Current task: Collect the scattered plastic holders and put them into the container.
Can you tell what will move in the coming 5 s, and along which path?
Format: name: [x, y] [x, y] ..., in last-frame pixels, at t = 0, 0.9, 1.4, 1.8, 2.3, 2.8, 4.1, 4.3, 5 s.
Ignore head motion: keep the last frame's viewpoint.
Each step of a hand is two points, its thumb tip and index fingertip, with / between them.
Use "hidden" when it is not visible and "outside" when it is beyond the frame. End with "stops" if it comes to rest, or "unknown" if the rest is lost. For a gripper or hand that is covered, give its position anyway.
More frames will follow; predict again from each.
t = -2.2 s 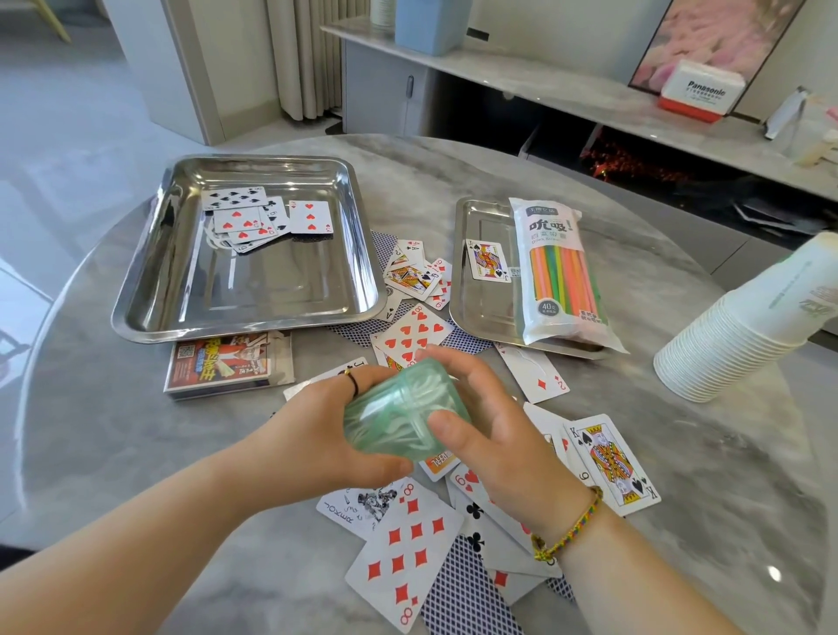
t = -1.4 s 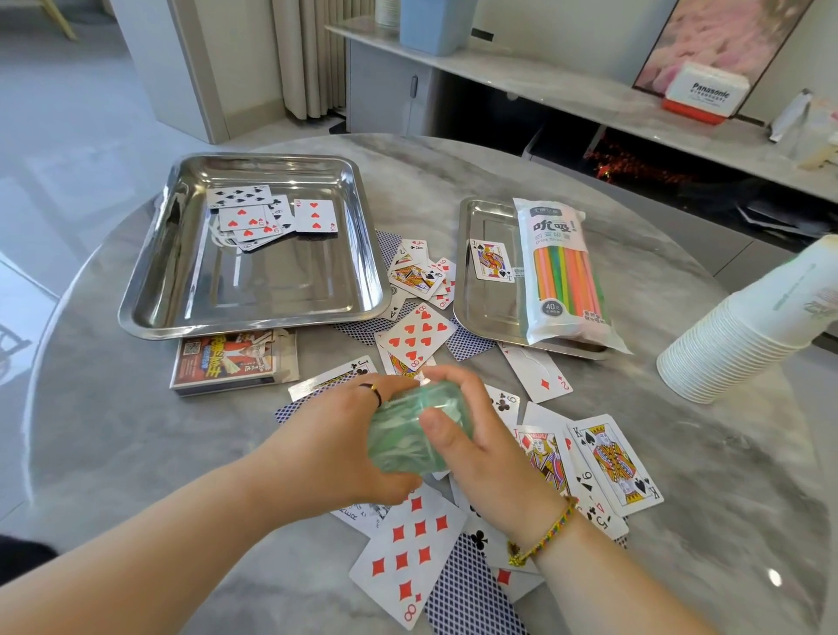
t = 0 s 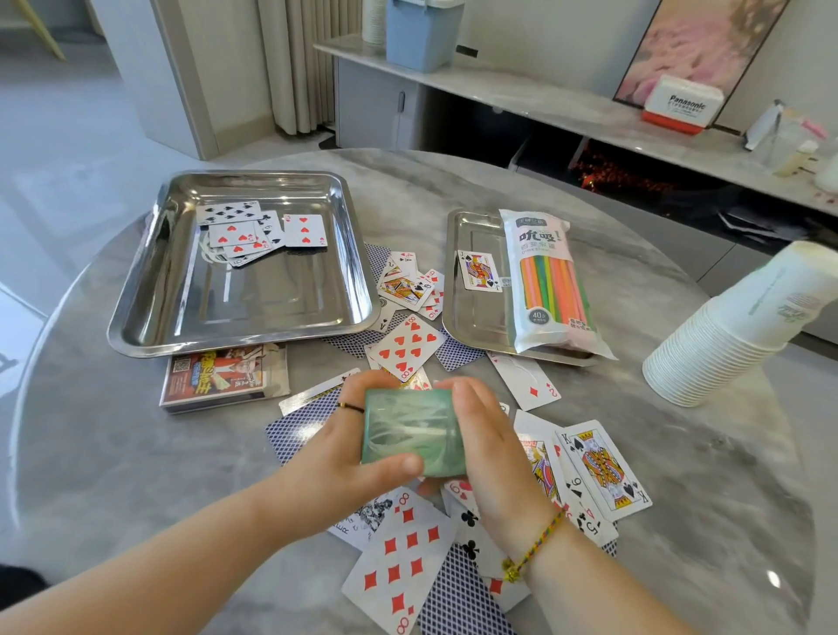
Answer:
translucent green container: [399, 429] [399, 431] [396, 425] [399, 423] [405, 426] [406, 427] [500, 229] [488, 221] [485, 220]
translucent green lid: [445, 429] [451, 424] [451, 419] [458, 416] [448, 424] [450, 424] [518, 204] [500, 196] [491, 196]
left hand: [427, 473]/[405, 389] [401, 377]/[427, 429] [421, 391]/[409, 405] [403, 388]/[404, 382] [435, 472]/[409, 387] [430, 465]/[411, 389] [408, 334]/[400, 362] [405, 331]/[395, 375] [413, 369]/[404, 383]
right hand: [447, 371]/[421, 388] [430, 408]/[420, 381] [426, 403]/[416, 380] [435, 365]/[429, 381] [446, 360]/[430, 380] [454, 373]/[430, 379] [489, 221]/[518, 181] [481, 213]/[499, 178] [461, 270]/[485, 259]

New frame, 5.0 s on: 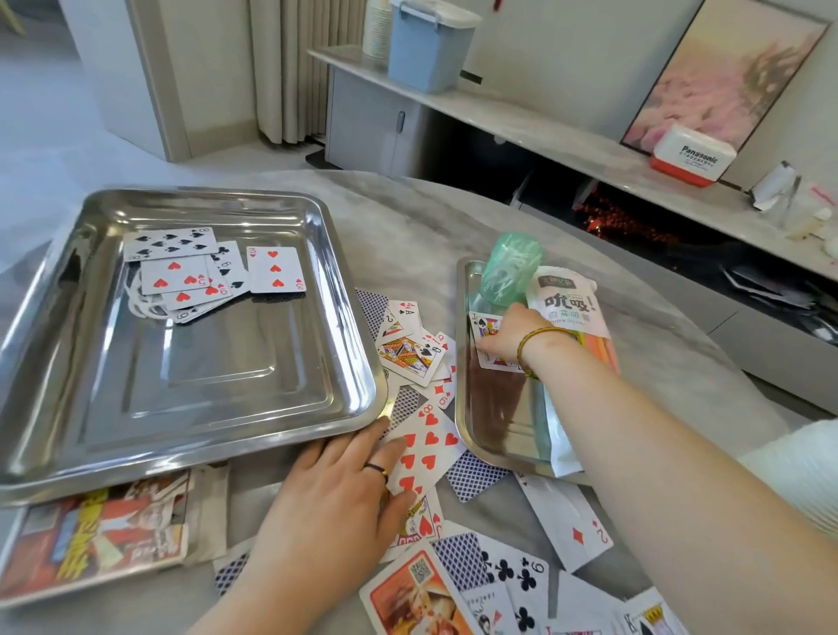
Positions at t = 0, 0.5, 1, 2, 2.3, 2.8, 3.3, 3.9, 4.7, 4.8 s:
jack of spades card: [495, 342] [494, 343] [493, 346] [435, 484] stops
small pile of heart and spade cards: [199, 272] [199, 272] [199, 272] [199, 272] [199, 272] [183, 254] [193, 242] [154, 237] [154, 237] [163, 248]
large steel tray: [190, 327] [190, 327] [190, 327] [190, 327] [190, 327] [207, 313] [193, 315] stops
left hand: [420, 508]/[401, 509] [431, 473]/[421, 407] [418, 495]/[403, 491] [287, 444]/[294, 451] [64, 383]/outside [35, 397]/[26, 325] [32, 394]/[33, 324] [34, 398]/[39, 321] [44, 390]/[40, 316] [46, 390]/[42, 316]
right hand: [478, 340]/[506, 325] [471, 341]/[493, 337] [468, 338]/[503, 322] [448, 409]/[444, 388] [471, 329]/[499, 295] [174, 305]/[176, 298] [238, 273]/[223, 267] [182, 285]/[171, 289] [170, 305]/[147, 300] [188, 295]/[172, 283]

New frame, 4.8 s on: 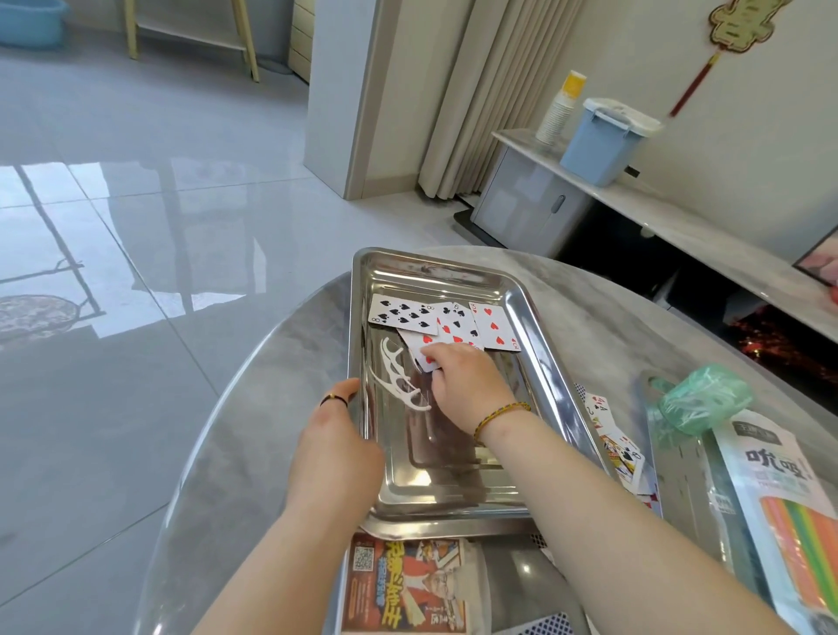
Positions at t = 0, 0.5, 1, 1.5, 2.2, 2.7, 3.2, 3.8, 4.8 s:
small pile of heart and spade cards: [443, 329] [456, 315] stops
large steel tray: [458, 390] [454, 389] [456, 388] [460, 390] [458, 386] [459, 387] [460, 388] [489, 401] [489, 401]
green floss pick: hidden [439, 335] [439, 335] [417, 339] hidden hidden hidden hidden hidden
left hand: [361, 435]/[358, 368] [362, 432]/[358, 369] [357, 433]/[359, 368] [358, 437]/[362, 369] [358, 437]/[361, 371] [357, 433]/[362, 371] [383, 417]/[371, 363] outside [544, 613]/[526, 512]
right hand: [437, 365]/[417, 347] [456, 338]/[444, 328] [416, 367]/[406, 373] [421, 341]/[423, 338] [378, 386]/[394, 380] [421, 360]/[412, 358] [512, 435]/[520, 460] outside [701, 412]/[754, 374]

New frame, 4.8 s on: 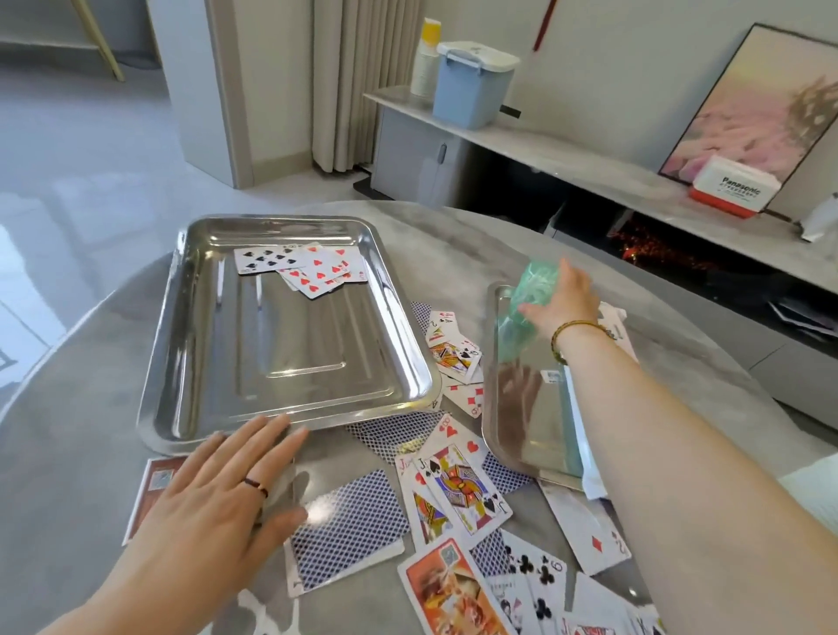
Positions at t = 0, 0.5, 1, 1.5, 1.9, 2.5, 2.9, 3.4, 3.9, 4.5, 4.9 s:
translucent green container: [532, 293] [529, 289] [335, 550] [312, 595] [192, 479] [194, 441] [229, 475] [267, 495] [230, 476] [204, 458] [201, 455]
translucent green lid: [543, 274] [540, 271] outside hidden outside outside stops
white floss pick: hidden hidden hidden hidden outside [281, 634] [327, 566] [252, 533] hidden hidden hidden
white floss pick: hidden hidden hidden hidden outside outside outside outside outside [224, 623] [233, 612]
left hand: [310, 477]/[317, 407] [304, 470]/[311, 395] outside/[357, 471] outside/[313, 634] [209, 611]/[164, 437] [182, 526]/[152, 387] [223, 568]/[216, 428] [251, 610]/[238, 479] [216, 567]/[197, 452] [187, 555]/[164, 423] [176, 555]/[157, 423]
right hand: [520, 301]/[560, 259] [509, 293]/[542, 259] [234, 585]/[336, 499] outside/[384, 571] outside/[424, 540] [303, 621]/outside [325, 589]/[307, 560] [242, 507]/[218, 529] [288, 519]/[275, 517] [266, 600]/[276, 583] [230, 620]/[280, 563]

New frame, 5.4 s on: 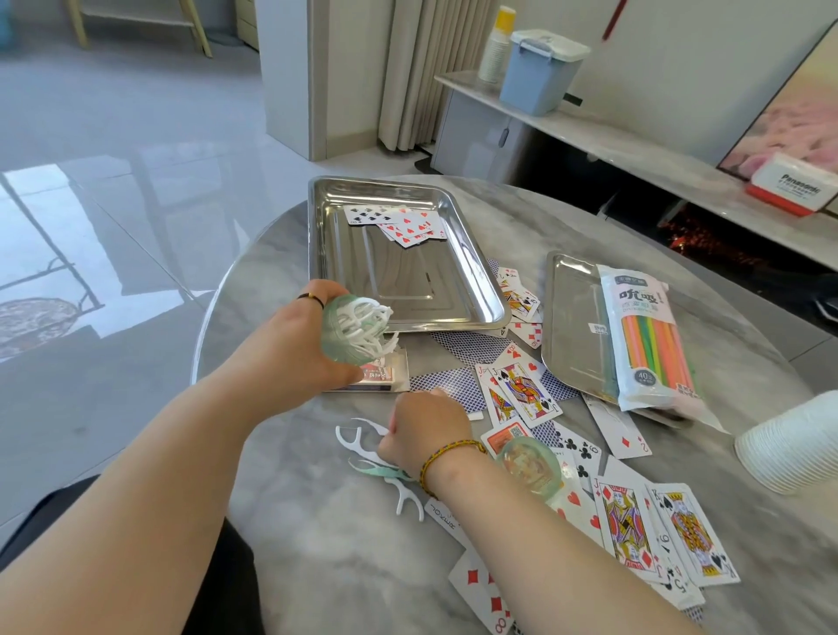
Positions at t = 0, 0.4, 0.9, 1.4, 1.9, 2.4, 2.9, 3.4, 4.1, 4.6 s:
translucent green container: [355, 330] [367, 340] [370, 341] [341, 330] [346, 333] [388, 356] [379, 344] [390, 351] [371, 341] [380, 346]
white floss pick: [376, 427] [442, 338] [400, 321] hidden hidden hidden hidden hidden hidden hidden
white floss pick: [357, 448] [357, 448] [357, 448] [354, 445] [390, 396] [443, 321] hidden hidden hidden hidden
green floss pick: [380, 471] [380, 471] [380, 471] [380, 471] [380, 471] [380, 471] [380, 471] [380, 471] [385, 472] [445, 387]
left hand: [366, 363]/[354, 288] [377, 374]/[368, 305] [390, 382]/[384, 306] [356, 363]/[336, 295] [359, 368]/[344, 299] [400, 399]/[396, 321] [400, 380]/[390, 301] [412, 391]/[395, 319] [389, 379]/[369, 310] [395, 381]/[380, 311]
right hand: [380, 424]/[395, 414] [443, 357]/[450, 358] [366, 309]/[360, 299] [358, 450]/[369, 456] [392, 410]/[388, 399] [429, 312]/[436, 317] [385, 320]/[387, 280] [390, 336]/[412, 274] [398, 464]/[398, 451] [439, 392]/[444, 400]

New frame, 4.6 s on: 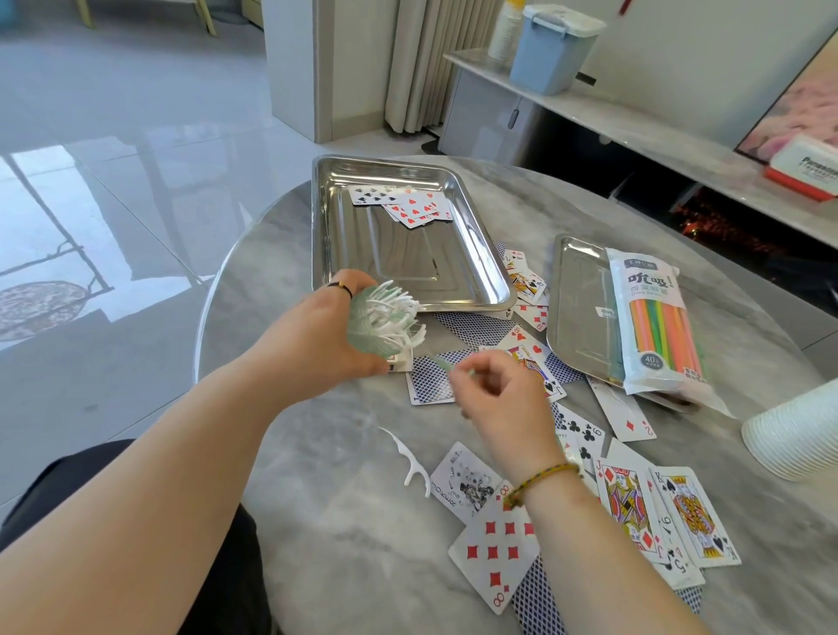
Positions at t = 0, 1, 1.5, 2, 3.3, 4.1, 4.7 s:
translucent green container: [381, 322] [384, 320] [385, 321] [403, 340] [462, 380] [551, 477] [528, 465]
translucent green lid: [537, 446] [537, 446] [537, 446] [537, 446] [534, 438] [639, 440] [569, 449]
white floss pick: [411, 462] [411, 462] [390, 461] [478, 350] hidden hidden hidden
left hand: [396, 358]/[382, 287] [402, 363]/[388, 287] [400, 361]/[386, 286] [417, 382]/[411, 309] [478, 427]/[475, 356] [572, 517]/[566, 459] [563, 513]/[554, 443]
right hand: [440, 370]/[445, 377] [432, 384]/[427, 386] [401, 449]/[411, 441] [459, 345]/[472, 352] [500, 445]/[528, 383] [627, 442]/[582, 400] [536, 453]/[534, 417]

